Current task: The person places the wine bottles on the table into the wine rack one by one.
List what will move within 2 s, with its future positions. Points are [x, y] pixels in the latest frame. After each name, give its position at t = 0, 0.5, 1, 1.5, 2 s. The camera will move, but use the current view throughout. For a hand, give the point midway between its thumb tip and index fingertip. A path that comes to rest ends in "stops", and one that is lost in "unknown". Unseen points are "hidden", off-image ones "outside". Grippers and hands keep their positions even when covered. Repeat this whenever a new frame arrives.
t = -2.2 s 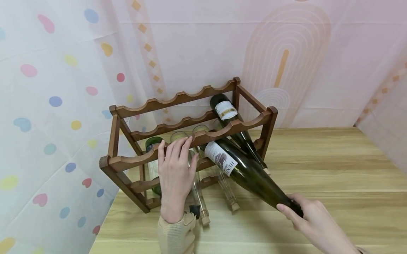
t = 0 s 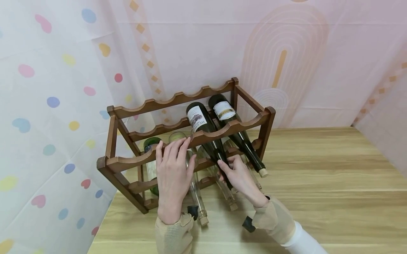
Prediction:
right hand: [213, 160] [215, 168] [215, 169] [215, 167] [215, 165]

